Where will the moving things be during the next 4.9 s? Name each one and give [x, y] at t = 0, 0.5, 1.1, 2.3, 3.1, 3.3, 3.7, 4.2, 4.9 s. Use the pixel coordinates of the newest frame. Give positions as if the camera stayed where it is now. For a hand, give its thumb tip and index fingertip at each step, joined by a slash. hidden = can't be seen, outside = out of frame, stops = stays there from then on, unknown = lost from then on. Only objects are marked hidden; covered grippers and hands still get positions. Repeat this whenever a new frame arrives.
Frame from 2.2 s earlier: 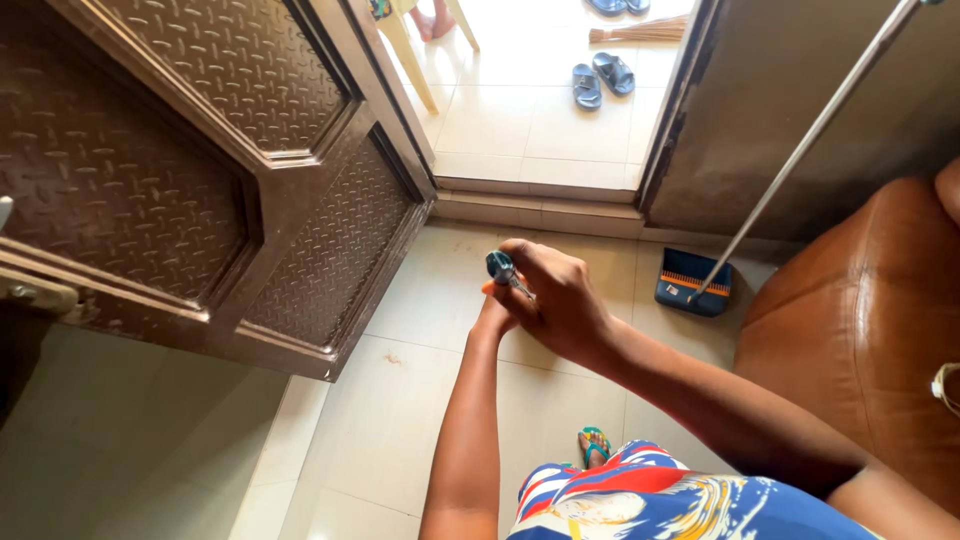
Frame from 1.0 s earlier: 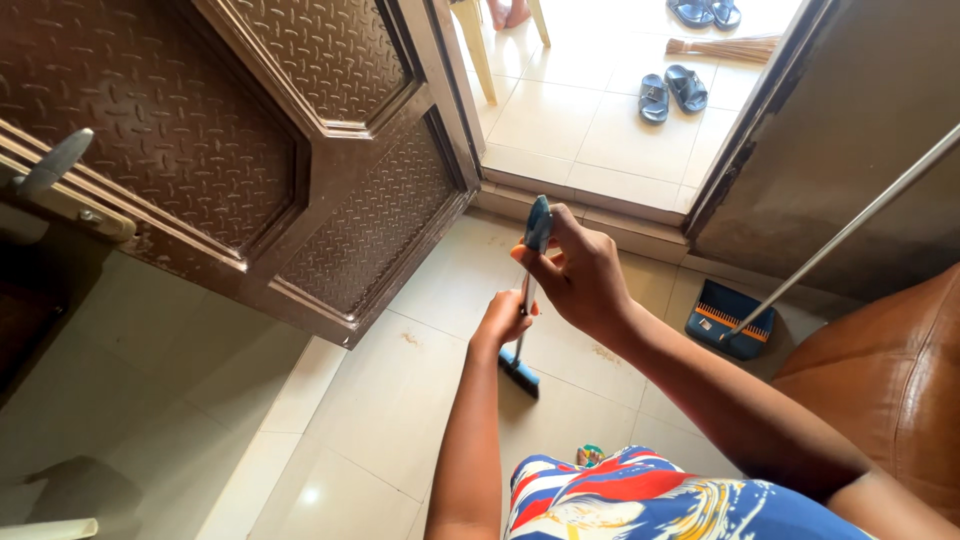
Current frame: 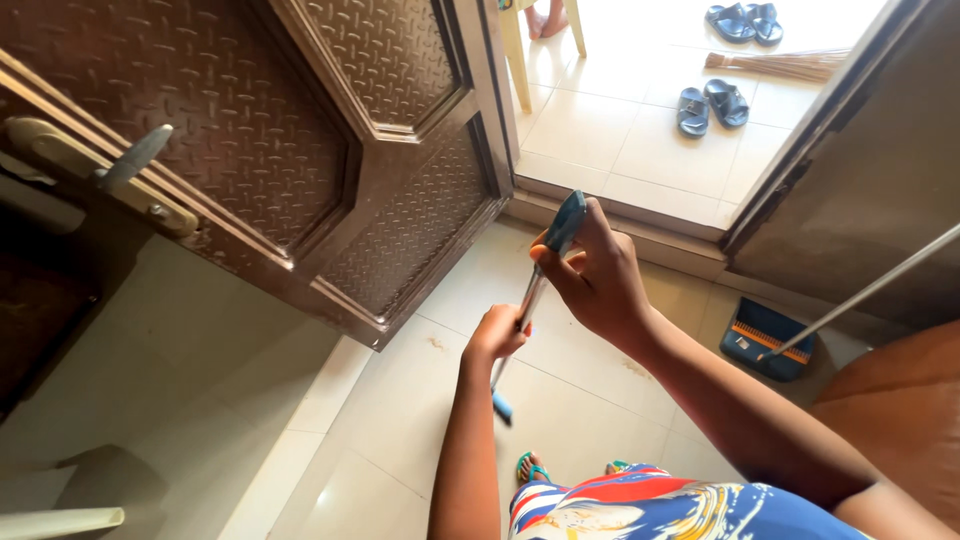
blue broom with metal handle: [526, 305] [466, 307] [440, 267] [441, 278] [441, 264] [424, 272] [397, 285] [406, 271] [391, 255]
left hand: [519, 333]/[526, 334] [469, 334]/[477, 332] [487, 275]/[483, 263] [459, 305]/[466, 306] [472, 290]/[471, 286] [446, 301]/[452, 301] [414, 318]/[417, 312] [434, 285]/[434, 287] [418, 277]/[426, 274]
right hand: [535, 249]/[555, 227] [448, 265]/[464, 245] [399, 256]/[413, 235] [405, 224]/[420, 208] [379, 231]/[391, 201] [374, 214]/[391, 191] [371, 219]/[389, 203] [349, 225]/[364, 199] [318, 201]/[334, 173]

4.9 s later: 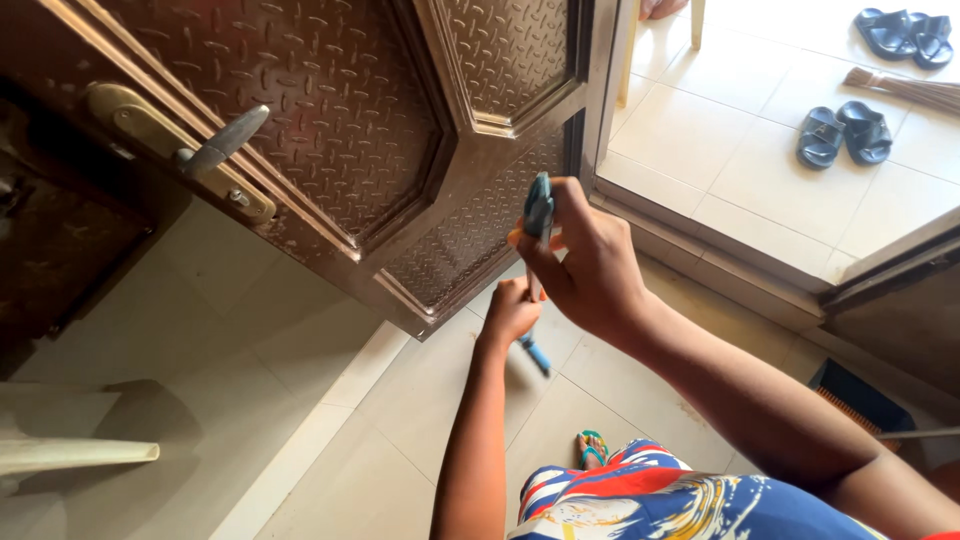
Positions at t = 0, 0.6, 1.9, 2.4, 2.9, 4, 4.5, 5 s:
blue broom with metal handle: [534, 285] [473, 305] [473, 243] [456, 250] [503, 234] [549, 237] [596, 234] [649, 222]
left hand: [531, 298]/[540, 296] [467, 324]/[477, 320] [478, 270]/[487, 270] [461, 276]/[469, 276] [515, 253]/[525, 252] [541, 269]/[548, 269] [583, 267]/[592, 269] [635, 257]/[647, 255]
right hand: [512, 238]/[539, 208] [465, 262]/[491, 244] [446, 172]/[475, 146] [438, 190]/[466, 176] [468, 173]/[498, 155] [585, 154]/[615, 143] [627, 155]/[660, 144] [666, 141]/[702, 124]

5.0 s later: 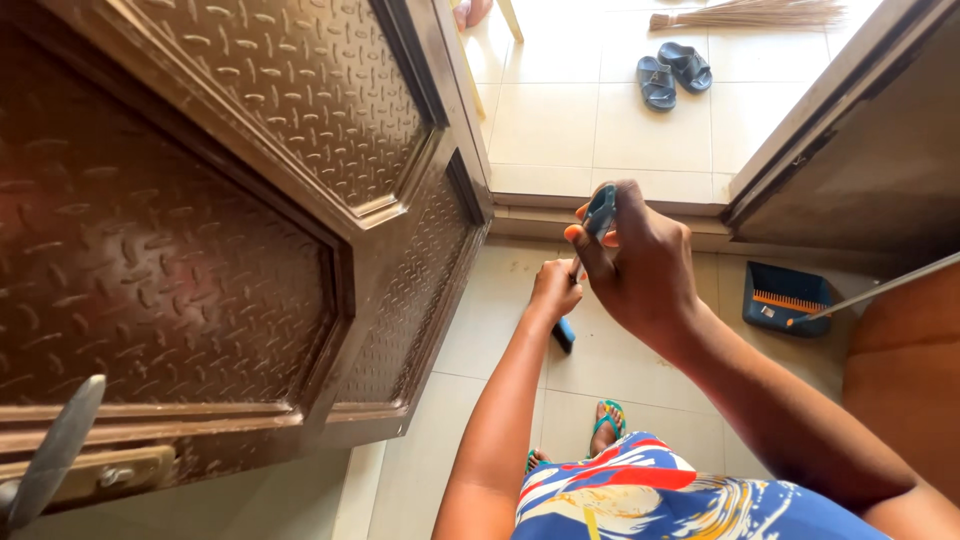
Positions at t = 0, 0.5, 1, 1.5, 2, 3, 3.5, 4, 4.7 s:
blue broom with metal handle: [576, 270] [600, 256] [616, 264] [649, 232] [680, 213] [663, 217] [657, 211] [589, 230] [576, 198]
left hand: [571, 284]/[581, 278] [582, 280]/[590, 277] [598, 287]/[603, 284] [624, 254]/[629, 251] [649, 241]/[650, 236] [630, 243]/[636, 240] [621, 244]/[630, 241] [558, 270]/[569, 267] [564, 231]/[574, 228]
right hand: [569, 228]/[598, 203] [646, 160]/[671, 134] [666, 165]/[681, 141] [693, 171]/[714, 149] [754, 145]/[777, 117] [719, 149]/[742, 128] [740, 121]/[774, 96] [641, 142]/[662, 118] [602, 100]/[634, 84]

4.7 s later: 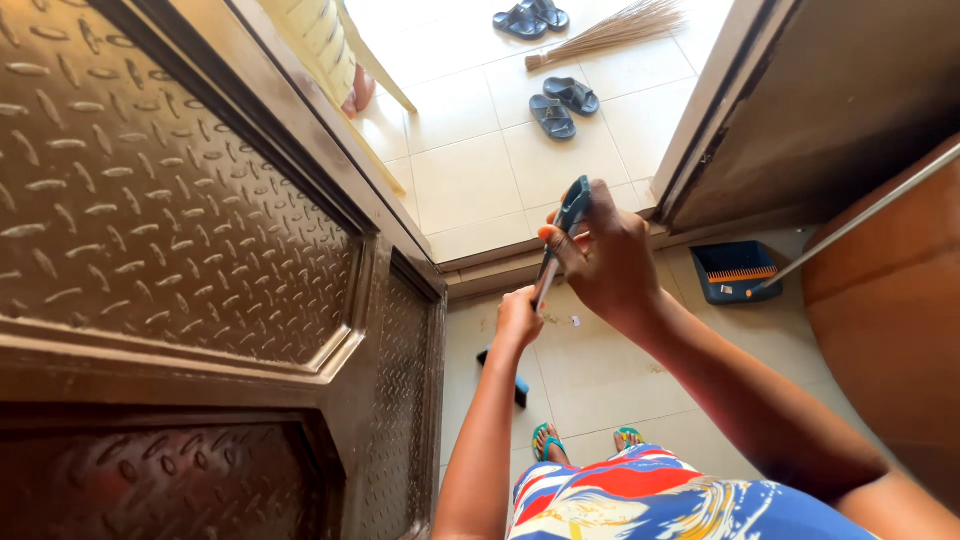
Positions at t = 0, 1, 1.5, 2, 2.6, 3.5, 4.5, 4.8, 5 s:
blue broom with metal handle: [538, 294] [515, 279] [502, 279] [537, 271] [529, 258] [548, 235] [560, 235] [583, 229] [602, 218]
left hand: [531, 308]/[540, 302] [510, 300]/[520, 294] [497, 298]/[506, 294] [536, 289]/[548, 284] [526, 278]/[535, 278] [538, 263]/[547, 261] [545, 267]/[550, 264] [570, 259]/[573, 257] [588, 247]/[591, 246]
right hand: [542, 227]/[568, 204] [512, 199]/[542, 179] [503, 209]/[527, 190] [520, 204]/[551, 190] [538, 169]/[577, 155] [550, 165]/[592, 156] [606, 125]/[631, 110] [621, 130]/[643, 116] [643, 120]/[671, 103]

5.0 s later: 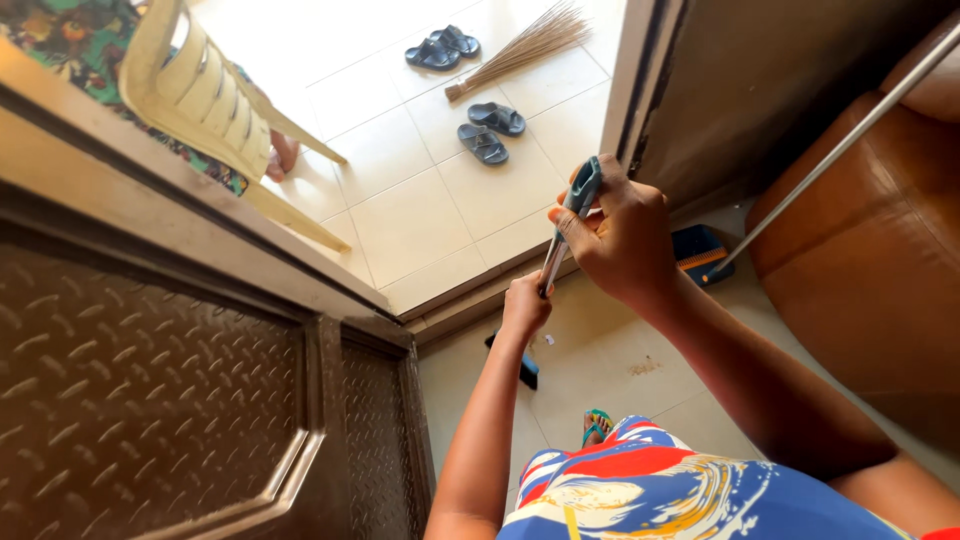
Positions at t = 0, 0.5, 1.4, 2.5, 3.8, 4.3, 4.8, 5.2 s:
blue broom with metal handle: [546, 279] [583, 244] [582, 253] [581, 255] [641, 271] [744, 365] [777, 369] [803, 373]
left hand: [542, 292]/[545, 291] [570, 263]/[575, 259] [567, 276]/[571, 271] [588, 294]/[589, 283] [636, 307]/[621, 290] [720, 391]/[722, 375] [731, 378]/[733, 364] [742, 373]/[739, 359]
right hand: [556, 206]/[579, 187] [624, 151]/[640, 127] [614, 155]/[626, 131] [614, 128]/[627, 85] [727, 188]/[785, 159] [869, 297]/[922, 277] outside outside

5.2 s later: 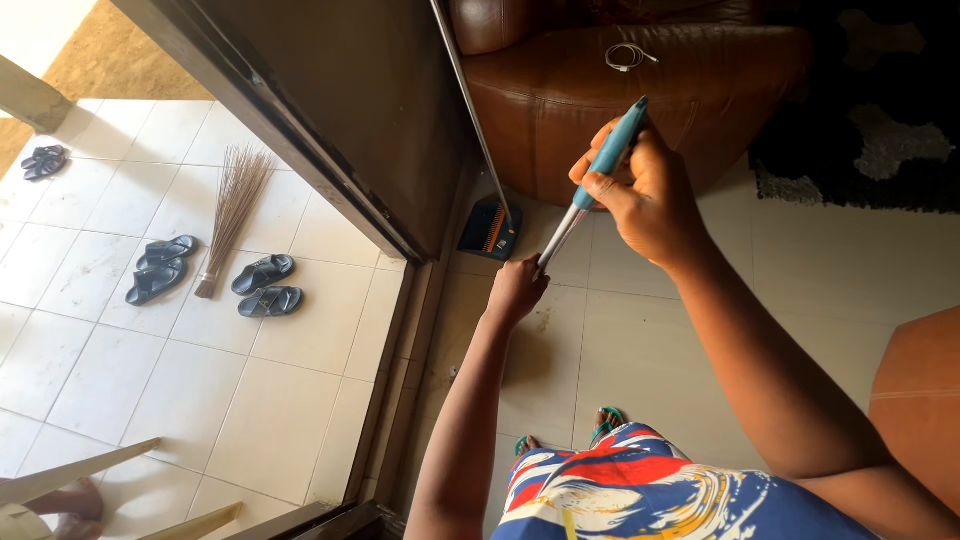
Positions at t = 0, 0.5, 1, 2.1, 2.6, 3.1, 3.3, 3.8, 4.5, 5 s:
blue broom with metal handle: [546, 255] [620, 231] [614, 218] [675, 188] [640, 181] [597, 180] [588, 176] [622, 138] [594, 155] [565, 155]
left hand: [547, 279]/[539, 273] [621, 255]/[614, 250] [606, 249]/[600, 240] [659, 221]/[653, 212] [627, 216]/[623, 210] [586, 219]/[582, 212] [575, 217]/[572, 212] [614, 181]/[611, 175] [599, 191]/[588, 188] [563, 187]/[555, 185]
right hand: [592, 176]/[598, 147] [623, 142]/[632, 117] [642, 124]/[650, 100] [712, 107]/[720, 76] [673, 85]/[682, 64] [634, 77]/[635, 59] [635, 67]/[636, 49] outside [583, 56]/[597, 39] [584, 40]/[591, 26]

